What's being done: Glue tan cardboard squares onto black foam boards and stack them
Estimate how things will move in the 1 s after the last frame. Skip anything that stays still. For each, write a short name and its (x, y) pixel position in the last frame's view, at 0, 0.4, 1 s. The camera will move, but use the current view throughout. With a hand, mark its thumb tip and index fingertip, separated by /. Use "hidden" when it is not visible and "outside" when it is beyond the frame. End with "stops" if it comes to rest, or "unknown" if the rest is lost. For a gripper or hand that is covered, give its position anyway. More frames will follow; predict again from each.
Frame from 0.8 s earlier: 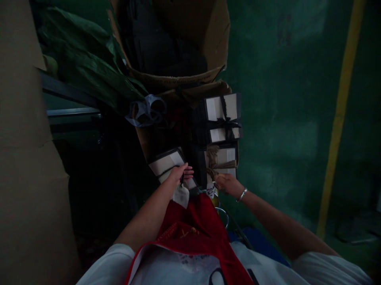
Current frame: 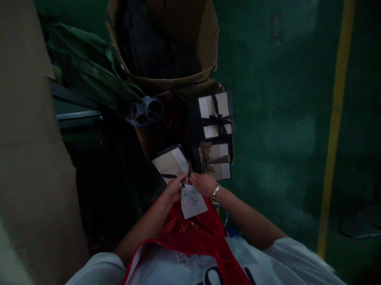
left hand: (188, 173)/(186, 183) (187, 178)/(185, 183) (188, 201)/(181, 192)
right hand: (190, 179)/(191, 181) (187, 170)/(188, 176) (174, 180)/(177, 179)

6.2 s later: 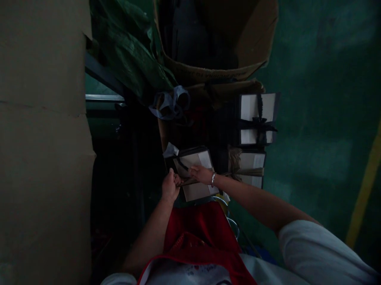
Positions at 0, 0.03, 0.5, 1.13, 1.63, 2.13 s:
brown fabric tie: (187, 182) (187, 182) (185, 178) (195, 180) (198, 181) (194, 179)
left hand: (171, 168)/(172, 181) (171, 168)/(172, 181) (171, 168)/(173, 179) (191, 169)/(194, 165) (191, 183)/(192, 176) (193, 171)/(196, 171)
right hand: (184, 169)/(186, 171) (185, 170)/(187, 174) (191, 172)/(194, 173) (194, 179)/(194, 178) (194, 179)/(196, 180) (195, 176)/(192, 174)

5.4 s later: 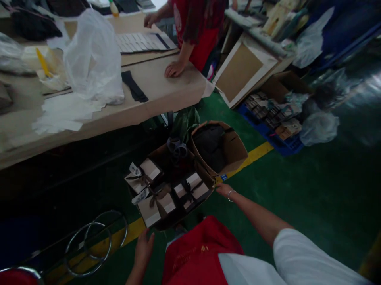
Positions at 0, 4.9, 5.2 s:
long black fabric strip: hidden (206, 178) (205, 198)
right hand: (217, 190)/(216, 188) (214, 176)/(214, 176) (212, 190)/(212, 189)

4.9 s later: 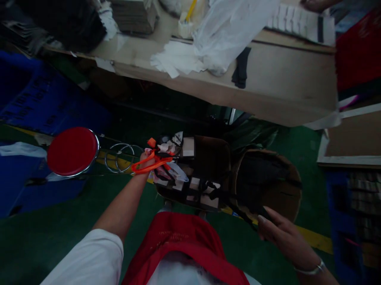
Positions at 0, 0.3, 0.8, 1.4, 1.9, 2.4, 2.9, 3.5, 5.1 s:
bunch of orange, pink and pale blue fabric strips: hidden (171, 164) (173, 171) stops
long black fabric strip: (241, 207) (232, 219) (229, 216) (232, 199) (222, 192) (204, 187) (186, 171) (196, 150) (169, 149)
right hand: (257, 216)/(251, 213) (247, 228)/(244, 224) (271, 266)/(254, 239) outside outside outside (176, 213)/(193, 227) (193, 151)/(199, 183) (62, 170)/(101, 174)

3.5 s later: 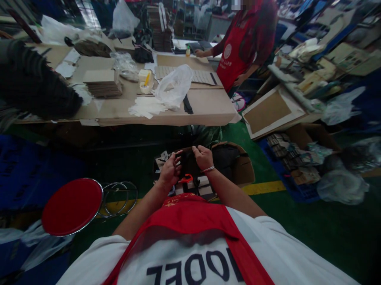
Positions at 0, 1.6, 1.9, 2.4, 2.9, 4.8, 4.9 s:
long black fabric strip: (186, 154) (172, 159) (185, 154) (192, 167) (195, 155) (190, 158) (190, 158)
left hand: (174, 152)/(181, 151) (171, 152)/(175, 148) (170, 163)/(169, 159) unknown
right hand: (193, 146)/(199, 155) (170, 158)/(172, 162) (216, 138)/(216, 147) (266, 177)/(264, 183) (239, 187)/(238, 191) (216, 187)/(215, 187) (213, 179)/(213, 180)

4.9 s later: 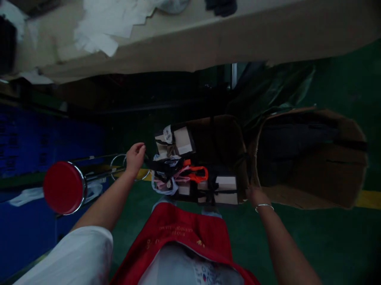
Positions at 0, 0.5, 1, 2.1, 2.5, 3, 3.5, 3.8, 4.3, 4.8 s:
bunch of orange, pink and pale blue fabric strips: (176, 174) (172, 175) (162, 171) outside stops
black fabric strip: (162, 165) (162, 165) (165, 173) (141, 212) (148, 240) outside outside outside (151, 265) (146, 263)
left hand: (145, 147)/(145, 145) (168, 179)/(168, 172) (159, 197)/(163, 193) unknown
right hand: (246, 190)/(244, 189) (174, 163)/(175, 158) (170, 176)/(173, 178) outside/(155, 246) unknown

